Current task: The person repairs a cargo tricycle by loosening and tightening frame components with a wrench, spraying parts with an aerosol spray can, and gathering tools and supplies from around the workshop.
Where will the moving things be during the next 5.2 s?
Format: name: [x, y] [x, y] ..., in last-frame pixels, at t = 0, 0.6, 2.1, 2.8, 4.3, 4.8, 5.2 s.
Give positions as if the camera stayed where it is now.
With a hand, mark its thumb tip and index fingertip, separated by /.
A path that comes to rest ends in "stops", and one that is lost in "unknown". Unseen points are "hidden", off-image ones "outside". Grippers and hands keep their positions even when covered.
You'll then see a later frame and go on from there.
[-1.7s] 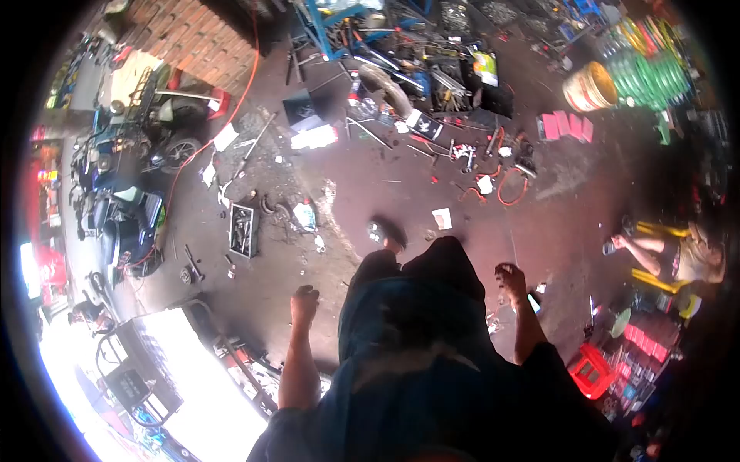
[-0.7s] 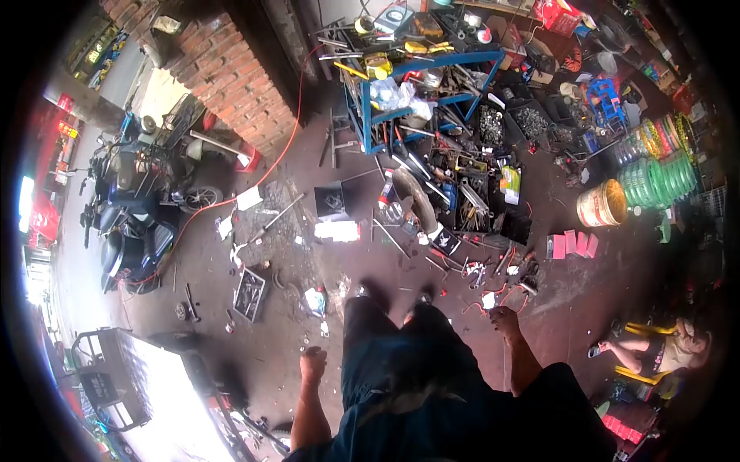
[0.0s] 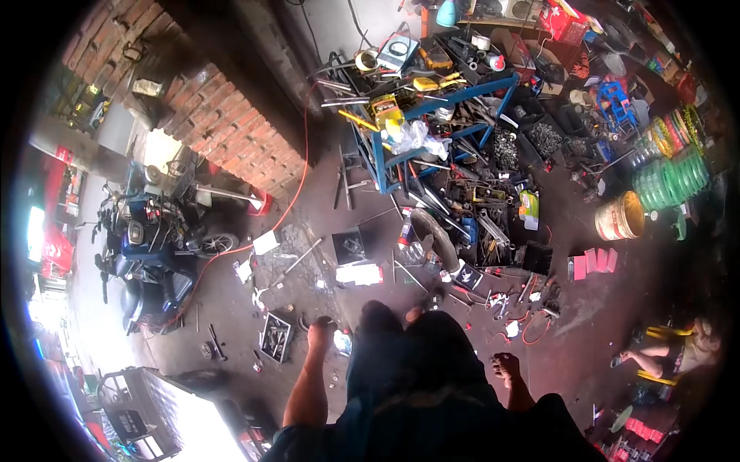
yellow plastic bottle: [387, 113] [387, 113] [366, 62] [383, 75] [371, 66] stops
left hand: [334, 328]/[330, 322] [384, 174]/[376, 150] [359, 56]/[362, 47] [368, 69]/[364, 55] [359, 62]/[359, 58] [328, 216]/[323, 215] [351, 299]/[344, 299]
right hand: [497, 357]/[495, 356] [499, 338]/[498, 337] [453, 269]/[454, 271] [446, 276]/[446, 279] [436, 298]/[435, 300] [477, 361]/[477, 360] [517, 373]/[515, 373]

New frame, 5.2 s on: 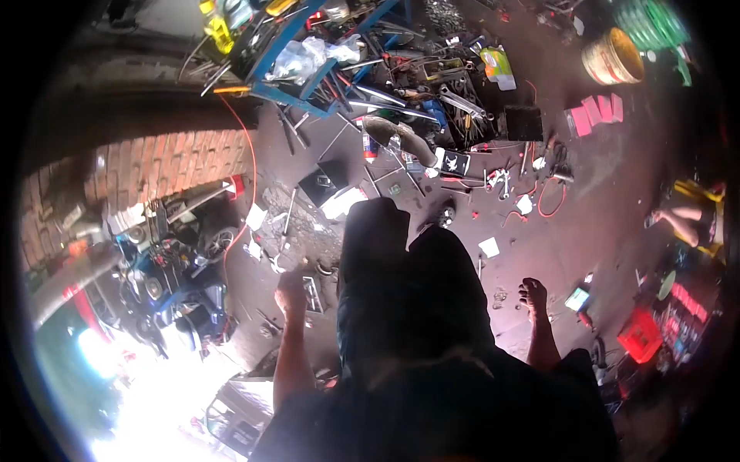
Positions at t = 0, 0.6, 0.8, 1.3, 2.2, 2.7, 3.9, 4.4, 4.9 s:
left hand: [301, 274]/[296, 275] [314, 323]/[314, 323] [330, 339]/[331, 339] [388, 363]/[388, 361] [423, 397]/[424, 395] [438, 402]/[440, 398] [334, 416]/[335, 414] [287, 389]/[287, 392] [293, 393]/[293, 395]
right hand: [523, 282]/[523, 281] [488, 302]/[488, 299] [483, 296]/[483, 294] [509, 262]/[509, 260] [488, 286]/[489, 278] [465, 312]/[468, 305] [368, 314]/[370, 307] [283, 315]/[282, 311] [293, 299]/[292, 298]

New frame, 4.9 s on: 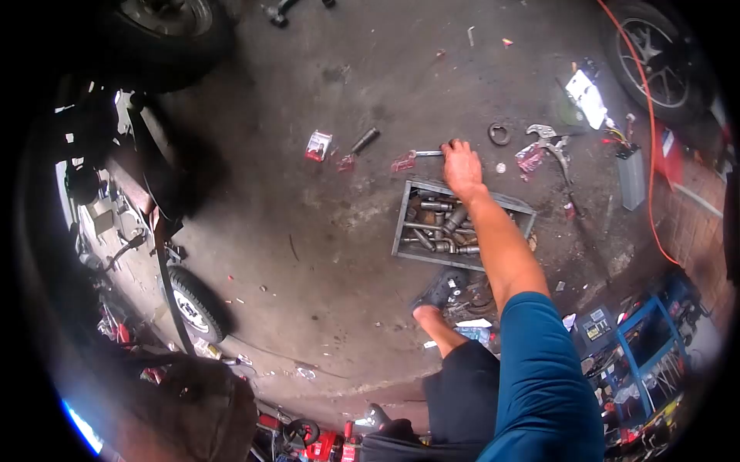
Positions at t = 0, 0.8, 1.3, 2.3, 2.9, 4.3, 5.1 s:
small silver wrench: [432, 152] hidden hidden outside outside hidden [148, 390]
left hand: [125, 412]/[105, 392] [156, 451]/[127, 419] outside outside outside [169, 426]/[171, 424] [143, 388]/[145, 389]
right hand: [451, 162]/[448, 150] [449, 324]/[446, 323] outside outside outside [179, 411]/[182, 409] [113, 356]/[116, 353]

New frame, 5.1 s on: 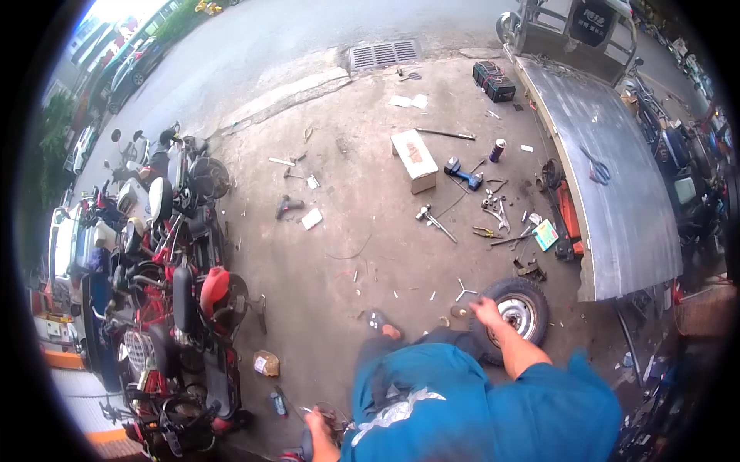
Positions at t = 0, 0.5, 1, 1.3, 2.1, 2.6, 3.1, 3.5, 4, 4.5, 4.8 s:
small silver wrench: [310, 411] [267, 212] [247, 210] [252, 113] [308, 54] [381, 15] [440, 26] [470, 33] [492, 56] [512, 89] [519, 95]
left hand: [314, 404]/[319, 407] [275, 215]/[276, 213] [259, 213]/[259, 217] [260, 116]/[261, 117] [313, 57]/[314, 59] [381, 17]/[381, 21] [439, 26]/[438, 30] [467, 32]/[466, 35] [488, 55]/[488, 58] [508, 89]/[509, 91] [514, 96]/[516, 97]
right hand: [471, 304]/[476, 303] [443, 280]/[441, 284] [427, 137]/[429, 142] [394, 150]/[396, 153] [419, 85]/[419, 88] [403, 84]/[401, 83] [466, 90]/[465, 91] [488, 65]/[490, 69] [504, 81]/[508, 85] [523, 104]/[530, 104] [523, 104]/[531, 103]

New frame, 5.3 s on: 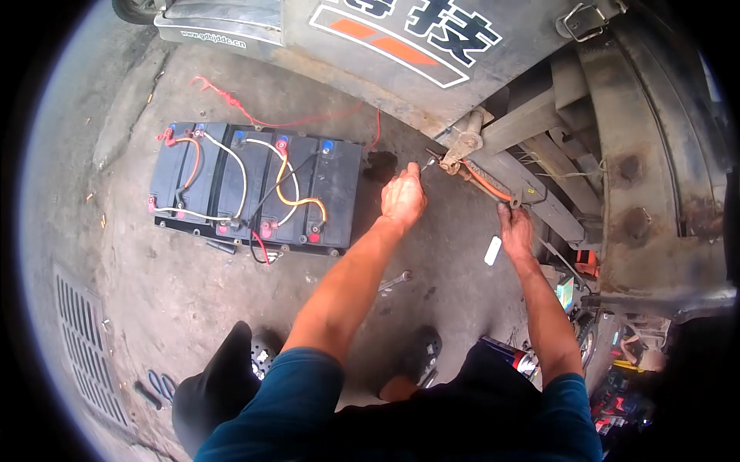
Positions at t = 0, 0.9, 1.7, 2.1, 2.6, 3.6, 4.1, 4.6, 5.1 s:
small silver wrench: [424, 167] [428, 166] [427, 170] [427, 167] [431, 165] [400, 244] [397, 247] [405, 253] [409, 254]
left hand: [414, 190]/[413, 178] [419, 193]/[415, 184] [420, 187]/[417, 183] [421, 186]/[421, 163] [422, 183]/[420, 170] [400, 254]/[399, 249] [393, 258]/[393, 254] [400, 268]/[396, 264] [402, 272]/[399, 267]

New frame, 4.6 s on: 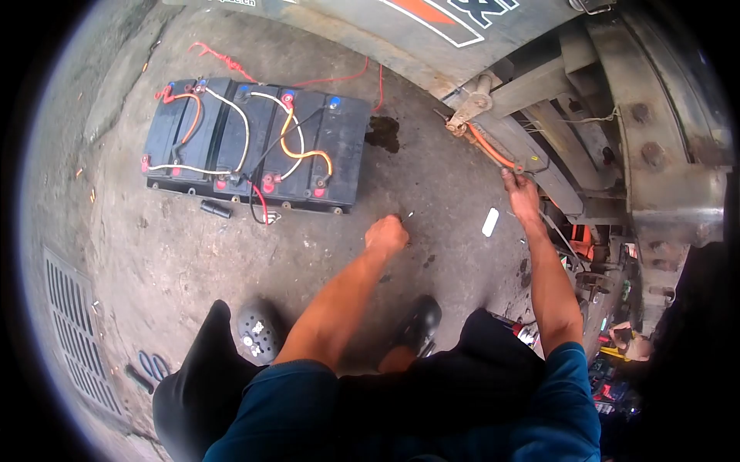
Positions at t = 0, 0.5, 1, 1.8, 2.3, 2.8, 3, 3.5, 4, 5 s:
small silver wrench: [407, 217] [411, 218] [405, 218] [409, 226] [416, 224] [347, 252] [171, 359] hidden hidden hidden
left hand: [401, 232]/[397, 229] [405, 236]/[400, 231] [402, 240]/[396, 233] [411, 244]/[399, 237] [408, 246]/[404, 242] [358, 283]/[353, 280] [185, 390]/[193, 372] unknown
right hand: [505, 173]/[510, 177] [506, 175]/[510, 182] [506, 173]/[509, 177] [503, 172]/[509, 174] [506, 173]/[511, 176] [499, 252]/[508, 236] [588, 326]/[584, 306] unknown

